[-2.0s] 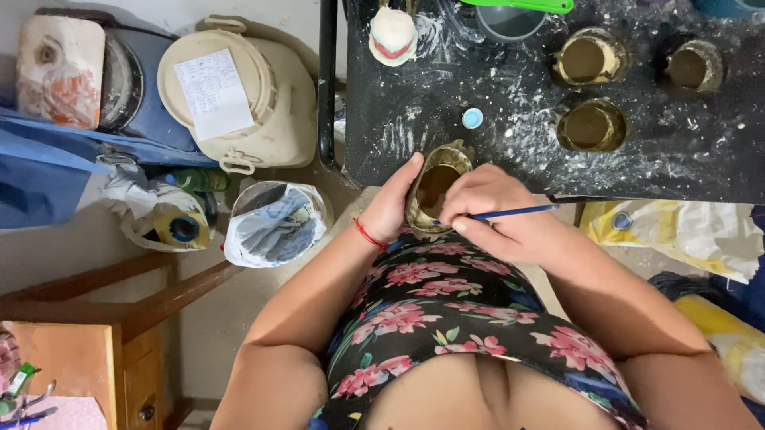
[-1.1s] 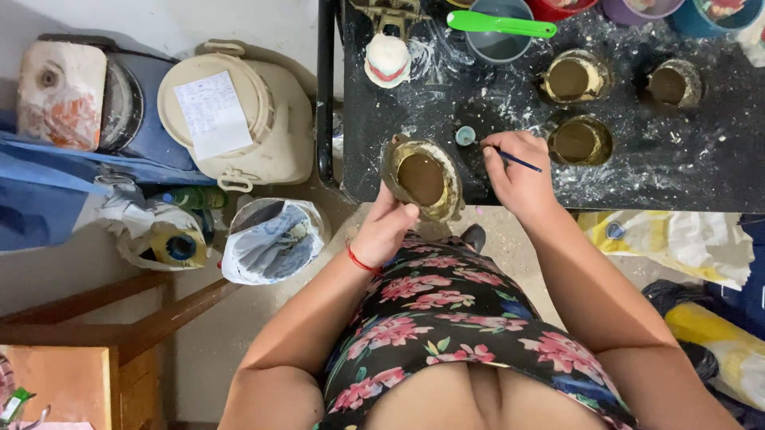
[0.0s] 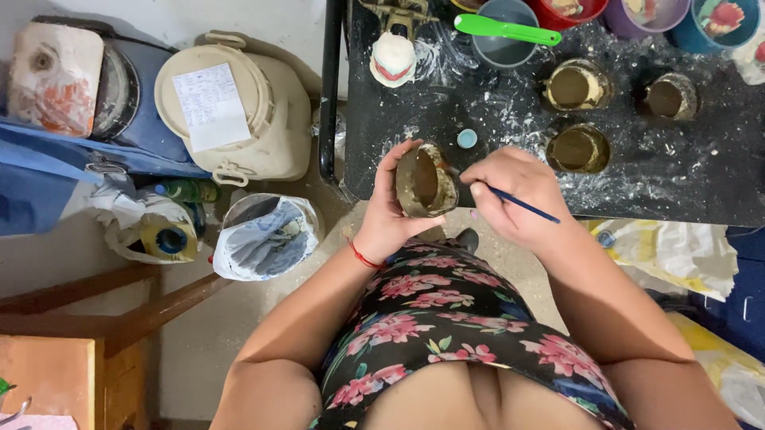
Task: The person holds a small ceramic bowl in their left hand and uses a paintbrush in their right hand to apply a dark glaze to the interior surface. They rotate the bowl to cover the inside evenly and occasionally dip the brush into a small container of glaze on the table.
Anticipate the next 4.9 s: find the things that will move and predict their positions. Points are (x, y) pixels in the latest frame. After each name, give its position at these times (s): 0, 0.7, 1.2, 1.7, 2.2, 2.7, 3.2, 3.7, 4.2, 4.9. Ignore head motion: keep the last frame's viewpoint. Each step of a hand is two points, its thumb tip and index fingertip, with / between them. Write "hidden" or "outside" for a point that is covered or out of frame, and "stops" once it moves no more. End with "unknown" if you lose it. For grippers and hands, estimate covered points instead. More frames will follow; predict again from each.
blue paintbrush: (502, 195) (507, 168) (508, 177) (512, 172) (532, 141) (505, 152) (533, 152) (499, 189) (510, 209) (505, 218)
brass-colored bowl: (426, 182) (426, 182) (453, 185) (460, 188) (408, 194) (412, 189) (420, 187) (430, 190) stops
left hand: (447, 218)/(408, 141) (443, 223)/(402, 147) (446, 238)/(420, 154) (384, 199)/(427, 155) (369, 168)/(412, 159) (364, 178)/(403, 161) (372, 181)/(399, 146) (409, 200)/(411, 158) (418, 202)/(407, 145) (432, 222)/(409, 148)
right hand: (473, 182)/(468, 184) (464, 220)/(481, 173) (461, 219)/(496, 184) (463, 225)/(499, 177) (516, 136)/(507, 110) (493, 141)/(483, 141) (513, 142)/(499, 139) (469, 178)/(463, 185) (489, 197)/(481, 210) (483, 208)/(477, 218)

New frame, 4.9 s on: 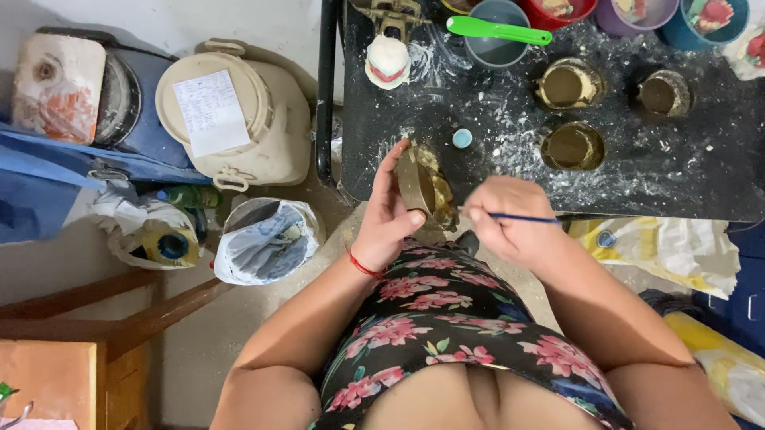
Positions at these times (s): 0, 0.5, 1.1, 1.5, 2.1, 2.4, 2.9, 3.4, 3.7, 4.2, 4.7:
blue paintbrush: (500, 215) (563, 221) (495, 183) (493, 179) (474, 191) (510, 148) (517, 149) (489, 199) (495, 199) (501, 202) (489, 214)
brass-colored bowl: (424, 188) (428, 185) (451, 183) (447, 184) (421, 221) (403, 195) (415, 195) (426, 201) (424, 199) (424, 195) (420, 193)
left hand: (428, 220)/(405, 148) (424, 223)/(395, 146) (423, 231)/(423, 149) (398, 212)/(419, 146) (395, 184)/(448, 194) (364, 173)/(411, 162) (382, 174)/(408, 155) (400, 173)/(420, 161) (402, 173)/(417, 157) (414, 192)/(415, 151) (420, 203)/(412, 151)
right hand: (478, 205)/(473, 215) (517, 209)/(499, 214) (445, 226)/(483, 186) (444, 232)/(479, 186) (447, 243)/(454, 194) (494, 141)/(488, 134) (506, 139)/(498, 139) (456, 186)/(452, 192) (466, 192)/(468, 201) (477, 195)/(473, 209) (464, 207)/(464, 215)

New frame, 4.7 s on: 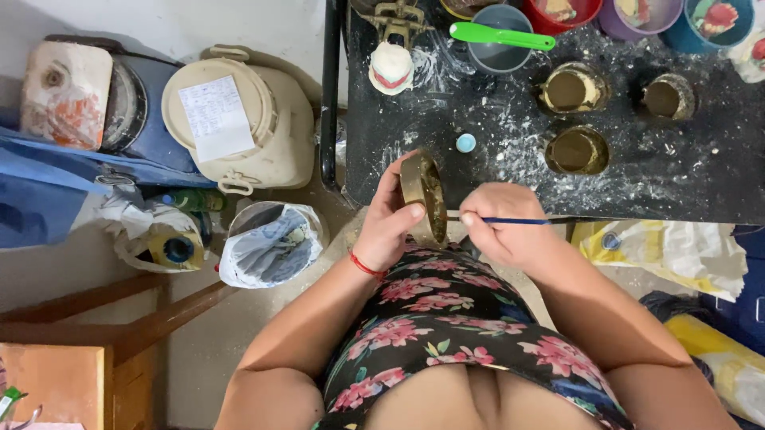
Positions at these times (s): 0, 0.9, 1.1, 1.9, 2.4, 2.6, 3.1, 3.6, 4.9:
blue paintbrush: (493, 220) (552, 207) (586, 219) (741, 199) (712, 159) (732, 158) (599, 78) (618, 98) (498, 163)
brass-colored bowl: (423, 199) (475, 198) (520, 210) (665, 198) (659, 167) (674, 164) (664, 162) stops
brass-colored bowl: (573, 90) (573, 90) (573, 90) (573, 90) (573, 90) (573, 90) (562, 94) (571, 111) (425, 188)
left hand: (423, 208)/(414, 157) (469, 234)/(449, 161) (520, 252)/(506, 174) (686, 250)/(662, 156) (630, 238)/(642, 190) (611, 238)/(622, 191) (580, 237)/(581, 197) (538, 217)/(532, 172) (387, 160)/(441, 157)
right hand: (467, 213)/(467, 220) (488, 250)/(534, 200) (520, 252)/(575, 217) (669, 238)/(734, 200) (669, 196)/(707, 160) (685, 196)/(722, 158) (579, 122)/(591, 82) (579, 154)/(607, 106) (483, 155)/(477, 151)

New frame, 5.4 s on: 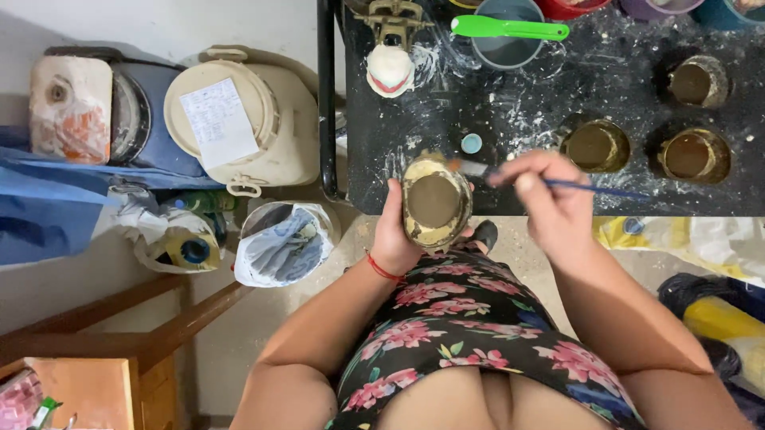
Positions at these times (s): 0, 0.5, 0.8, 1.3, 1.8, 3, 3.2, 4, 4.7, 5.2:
blue paintbrush: (545, 182) (509, 217) (515, 234) (529, 197) (508, 164) (501, 259) (513, 232) (517, 232) (516, 161) (502, 225)
left hand: (389, 172)/(450, 171) (410, 189)/(453, 184) (412, 191)/(451, 186) (400, 184)/(442, 180) (394, 183)/(433, 178) (404, 187)/(437, 185) (406, 188)/(439, 188) (411, 187)/(442, 189) (403, 181)/(433, 176) (400, 179)/(432, 172)
right hand: (512, 175)/(495, 173) (477, 207)/(465, 199) (493, 226)/(472, 221) (509, 193)/(497, 184) (493, 158)/(488, 153) (470, 249)/(456, 251) (491, 222)/(474, 217) (487, 230)/(476, 237) (501, 156)/(495, 151) (491, 225)/(472, 229)

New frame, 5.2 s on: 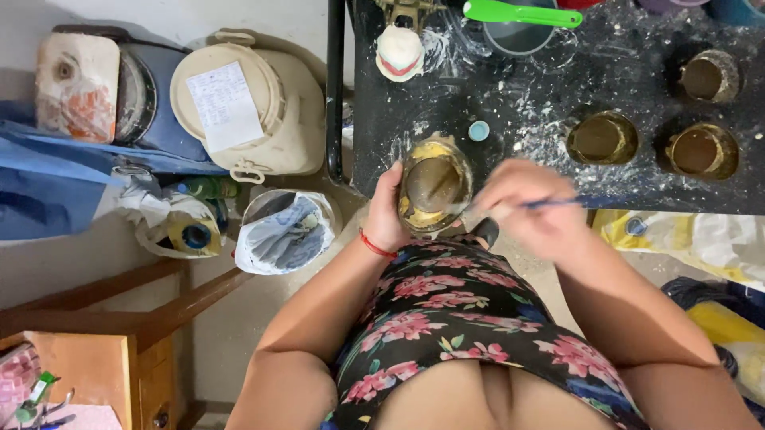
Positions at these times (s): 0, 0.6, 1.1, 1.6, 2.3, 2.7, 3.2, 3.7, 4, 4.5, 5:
blue paintbrush: (508, 207) (512, 228) (517, 214) (564, 144) (548, 175) (516, 197) (527, 196) (553, 196) (496, 174) (480, 203) (530, 140)
brass-colored bowl: (434, 184) (447, 189) (451, 190) (434, 183) (438, 168) (443, 168) (441, 172) (438, 179) (449, 192) (441, 223) (437, 183)
left hand: (406, 160)/(438, 155) (423, 162)/(449, 166) (432, 162)/(455, 169) (407, 160)/(431, 150) (446, 211)/(416, 130) (454, 217)/(423, 132) (458, 214)/(423, 134) (461, 213)/(418, 147) (470, 224)/(424, 166) (419, 188)/(450, 189) (414, 201)/(426, 166)
right hand: (497, 206)/(477, 211) (468, 227)/(457, 233) (496, 209)/(489, 220) (539, 134)/(530, 128) (520, 169)/(508, 167) (487, 183)/(483, 187) (498, 183)/(491, 190) (514, 191)/(502, 198) (454, 239)/(471, 174) (455, 241)/(460, 214) (509, 134)/(507, 127)

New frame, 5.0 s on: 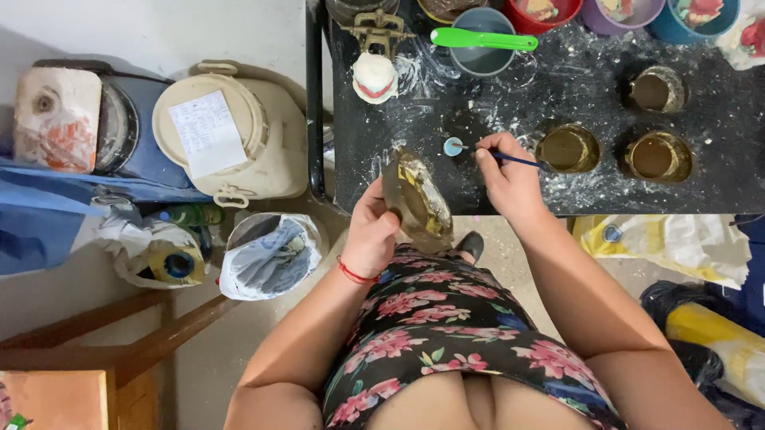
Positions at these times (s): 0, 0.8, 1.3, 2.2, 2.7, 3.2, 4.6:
blue paintbrush: (502, 156) (493, 207) (500, 212) (508, 231) (479, 216) (500, 206) (500, 160)
brass-colored bowl: (417, 199) (427, 205) (426, 206) (426, 207) (433, 209) (451, 209) (407, 202)
left hand: (396, 217)/(406, 184) (410, 213)/(415, 180) (417, 217)/(414, 179) (421, 225)/(407, 177) (398, 227)/(426, 181) (408, 236)/(416, 164) (359, 188)/(399, 161)
right hand: (482, 151)/(480, 145) (464, 199)/(464, 210) (471, 205)/(475, 217) (477, 225)/(478, 233) (426, 270)/(467, 217) (447, 251)/(485, 208) (483, 155)/(479, 152)

